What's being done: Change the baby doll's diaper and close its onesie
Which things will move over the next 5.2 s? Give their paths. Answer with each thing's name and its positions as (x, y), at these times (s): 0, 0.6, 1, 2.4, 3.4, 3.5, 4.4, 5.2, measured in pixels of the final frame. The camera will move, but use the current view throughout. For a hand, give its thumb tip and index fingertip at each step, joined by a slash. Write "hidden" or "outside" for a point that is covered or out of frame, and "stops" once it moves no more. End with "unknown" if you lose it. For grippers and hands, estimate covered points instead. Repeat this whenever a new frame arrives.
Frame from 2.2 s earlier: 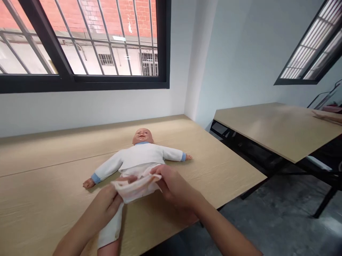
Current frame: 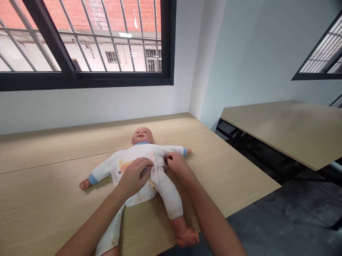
left hand: (149, 168)/(154, 168) (149, 168)/(153, 169) (148, 168)/(152, 169) (148, 167)/(151, 169) (150, 158)/(155, 163) unknown
right hand: (166, 161)/(167, 163) (163, 170)/(165, 168) (162, 169)/(164, 165) (166, 155)/(166, 157) (163, 158)/(166, 159) (164, 158)/(167, 159) (169, 159)/(171, 158) (168, 158)/(172, 158)

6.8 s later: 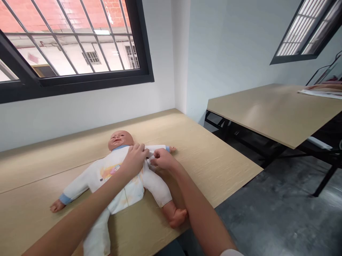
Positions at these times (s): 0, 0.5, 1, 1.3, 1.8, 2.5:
left hand: (144, 156)/(147, 157) (146, 168)/(149, 171) (148, 169)/(150, 172) (146, 167)/(149, 170) (131, 170)/(136, 164) (118, 172)/(123, 166)
right hand: (153, 162)/(157, 159) (152, 160)/(156, 158) (144, 161)/(146, 162) (142, 159)/(143, 163) unknown

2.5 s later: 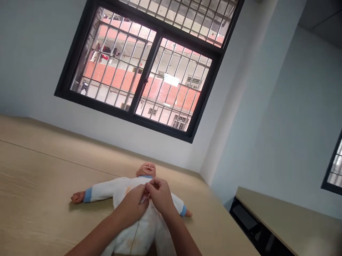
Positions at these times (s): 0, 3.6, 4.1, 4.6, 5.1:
white printed diaper: (137, 226) (142, 221) (139, 223) (141, 221) (142, 219)
left hand: (146, 197)/(151, 194) (120, 190)/(122, 187) unknown
right hand: (147, 184)/(148, 189) (127, 190)/(131, 193) (133, 194)/(130, 188) (136, 190)/(133, 191) (139, 189)/(133, 191)

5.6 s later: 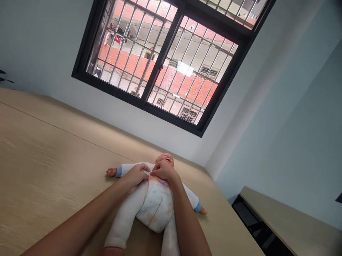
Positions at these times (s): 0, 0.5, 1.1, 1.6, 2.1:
left hand: (147, 178)/(149, 171) (145, 176)/(148, 168) (149, 177)/(152, 171) (151, 178)/(151, 175) (153, 181)/(154, 183)
right hand: (152, 174)/(155, 176) (150, 175)/(151, 176) (153, 173)/(153, 176) (154, 170)/(151, 173) (154, 168)/(149, 171)

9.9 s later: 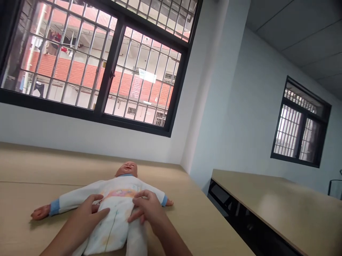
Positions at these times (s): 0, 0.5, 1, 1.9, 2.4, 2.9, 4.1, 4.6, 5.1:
right hand: (134, 198)/(137, 195) (137, 194)/(133, 194) (138, 202)/(142, 202) (133, 204)/(136, 199) (133, 203)/(134, 199) (133, 202)/(135, 200) (121, 218)/(127, 194) (122, 218)/(131, 193) (122, 218)/(131, 194)

